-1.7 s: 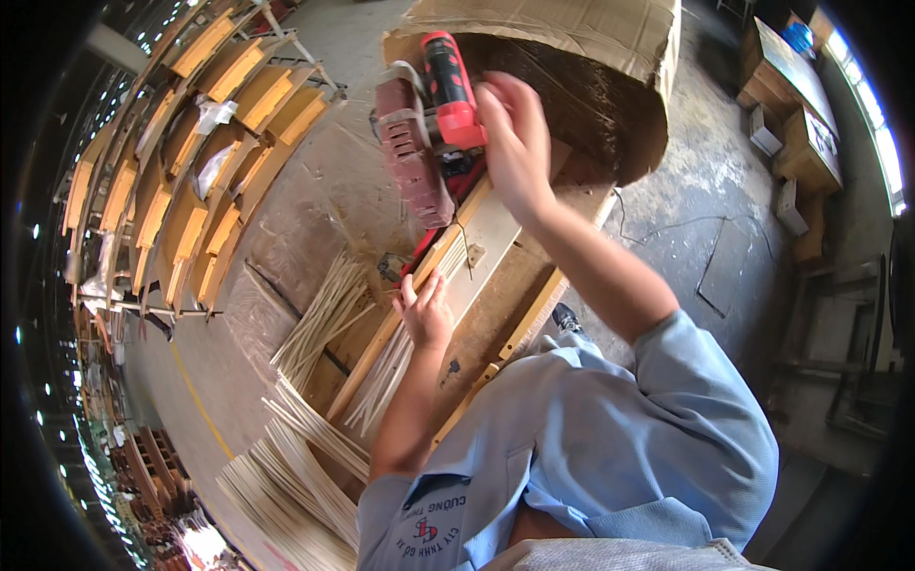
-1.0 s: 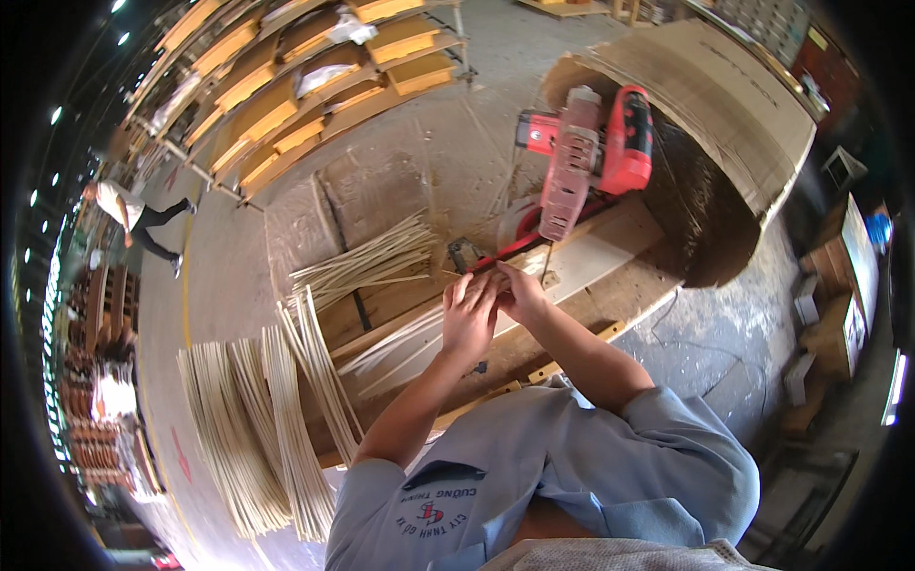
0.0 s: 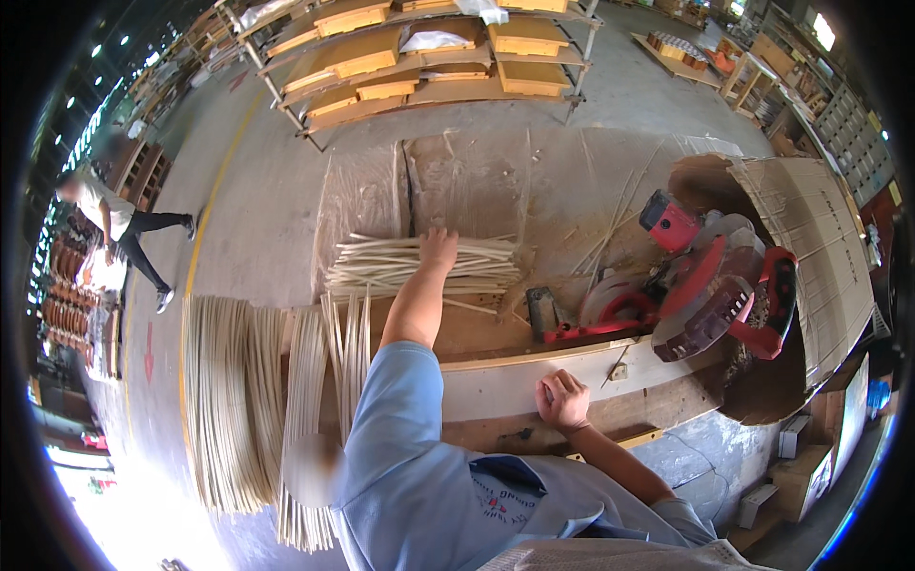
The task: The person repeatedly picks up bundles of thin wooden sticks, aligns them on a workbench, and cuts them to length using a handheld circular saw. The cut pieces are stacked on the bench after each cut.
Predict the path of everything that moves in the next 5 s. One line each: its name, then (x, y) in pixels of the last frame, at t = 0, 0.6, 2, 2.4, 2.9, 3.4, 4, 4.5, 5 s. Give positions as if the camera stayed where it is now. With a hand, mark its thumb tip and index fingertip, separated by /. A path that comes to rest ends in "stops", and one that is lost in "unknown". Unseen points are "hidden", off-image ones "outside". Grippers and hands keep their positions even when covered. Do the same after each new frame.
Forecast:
bundle of thin wooden sticks: (347, 350) (347, 350) (394, 368) (401, 360) (393, 361) (414, 356) (506, 309) (480, 334) (490, 363)
left hand: (450, 246)/(452, 233) (380, 373)/(373, 364) (361, 427)/(356, 421) (359, 427)/(353, 421) (363, 427)/(358, 422) (366, 422)/(362, 420) (368, 423)/(357, 419) (377, 410)/(348, 393) (369, 407)/(336, 389)
right hand: (539, 384)/(544, 384) (514, 371)/(514, 372) (363, 379)/(365, 383) (370, 378)/(373, 381) (359, 378)/(363, 380) (389, 369)/(395, 372) (456, 348)/(483, 376) (433, 387)/(452, 414) (465, 427)/(468, 422)

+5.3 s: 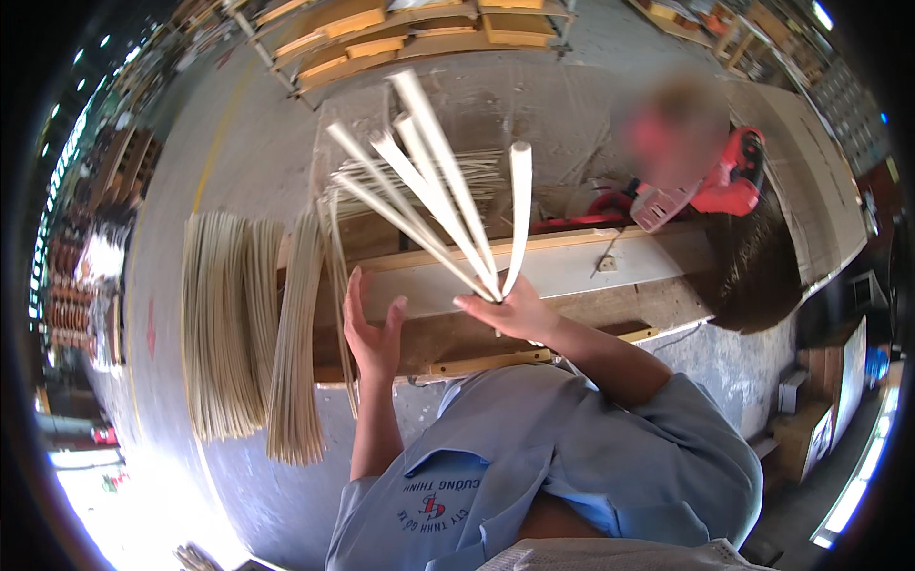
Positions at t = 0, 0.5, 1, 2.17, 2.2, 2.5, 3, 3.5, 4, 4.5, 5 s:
bundle of thin wooden sticks: (472, 253) (441, 318) (438, 275) (516, 272) (516, 271) (517, 259) stops
left hand: (403, 305)/(355, 269) (526, 325)/(534, 290) (505, 271)/(513, 263) (479, 287)/(469, 275) (478, 285)/(466, 274) (484, 270)/(464, 268) (483, 268)/(461, 270) (484, 269)/(459, 271) (479, 269)/(453, 273) stops
right hand: (458, 308)/(459, 303) (464, 332)/(461, 320) (479, 313)/(481, 302) (554, 280)/(563, 251) (552, 282)/(563, 252) (550, 282)/(570, 249) (557, 274)/(571, 247) (568, 261)/(572, 247) (560, 269)/(576, 243) stops

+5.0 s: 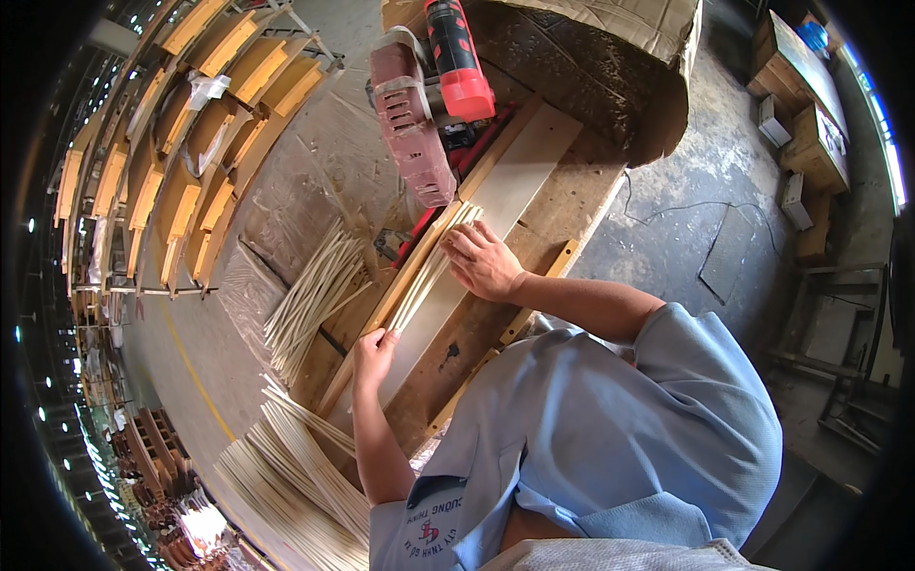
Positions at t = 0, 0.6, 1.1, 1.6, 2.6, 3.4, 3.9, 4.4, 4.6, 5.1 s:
left hand: (398, 329)/(387, 351) (398, 330)/(400, 343) (398, 332)/(402, 345) (396, 334)/(396, 351) (415, 295)/(411, 286) (452, 256)/(454, 239) stops
right hand: (452, 270)/(440, 243) (450, 267)/(438, 240) (452, 269)/(438, 243) (456, 278)/(443, 244) (452, 285)/(446, 235) (476, 206)/(475, 198) (473, 207)/(474, 202) (475, 209)/(475, 206) (474, 210)/(473, 206) (485, 212)/(486, 203)

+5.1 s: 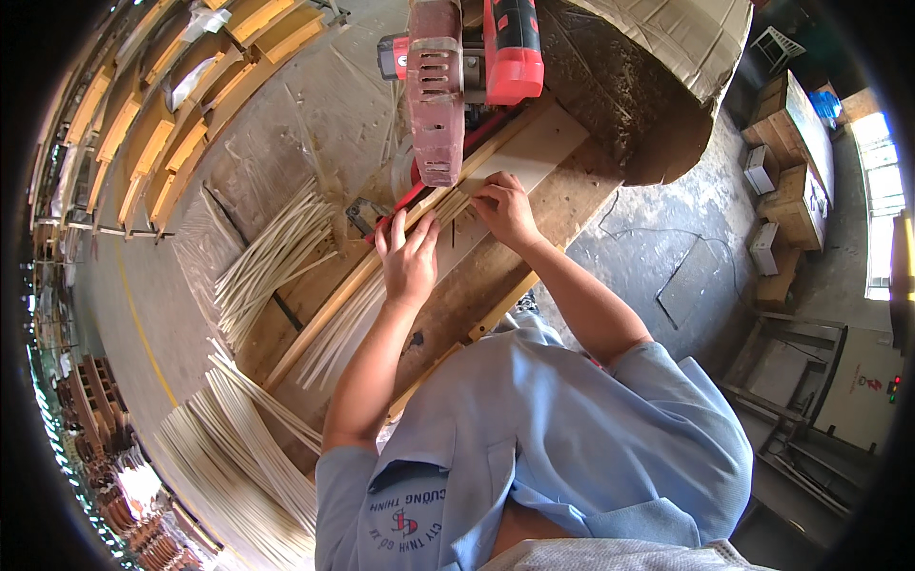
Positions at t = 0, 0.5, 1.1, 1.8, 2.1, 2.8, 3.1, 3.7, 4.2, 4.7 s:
right hand: (473, 200)/(475, 191) (466, 213)/(464, 207) (467, 207)/(467, 192) (457, 212)/(467, 196) (453, 215)/(468, 194) (457, 213)/(467, 194) (455, 214)/(463, 198) (456, 212)/(458, 202) (458, 206)/(465, 192) (455, 206)/(463, 194)

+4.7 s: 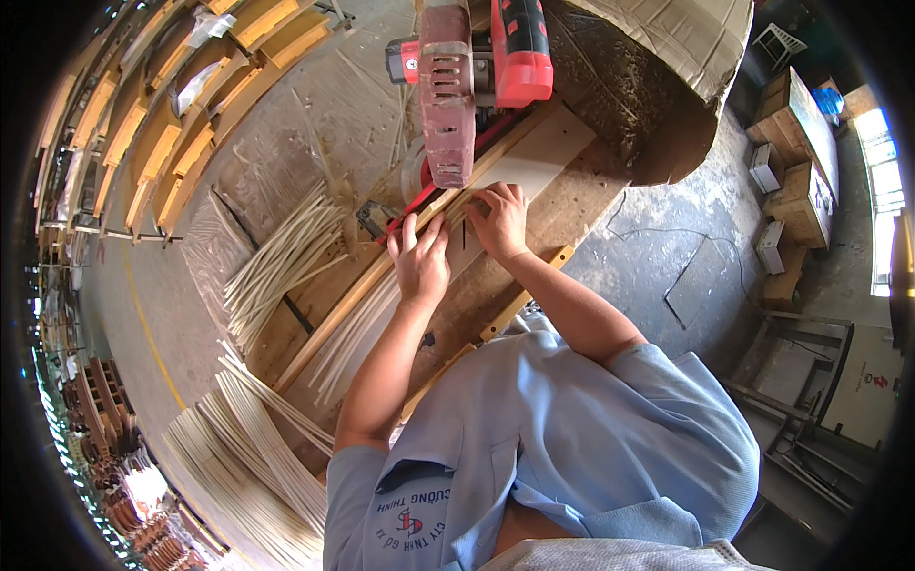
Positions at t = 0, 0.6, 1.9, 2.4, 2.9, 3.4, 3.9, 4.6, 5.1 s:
right hand: (465, 207)/(473, 196) (465, 207)/(470, 197) (472, 202)/(469, 196) (476, 202)/(474, 194) (468, 243)/(459, 213) (462, 246)/(454, 213) (461, 246)/(453, 216) (467, 223)/(458, 199) (465, 216)/(460, 206)

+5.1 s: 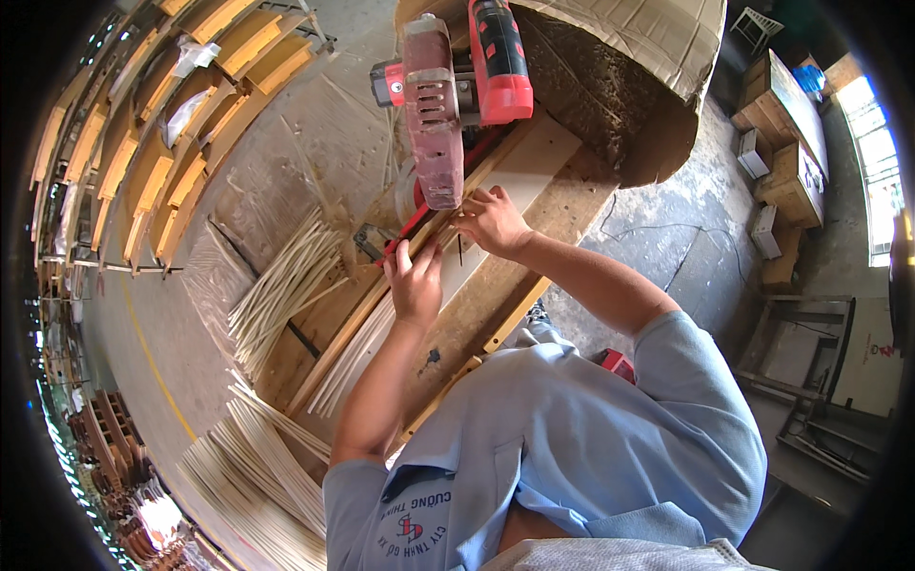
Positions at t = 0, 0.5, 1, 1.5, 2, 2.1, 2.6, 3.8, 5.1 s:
right hand: (460, 232)/(454, 223) (459, 230)/(455, 219) (461, 223)/(454, 215) (463, 236)/(465, 229) (469, 251)/(460, 237) (468, 253)/(461, 236) (468, 252)/(461, 232) (472, 252)/(463, 232) (472, 7)/(483, 6)

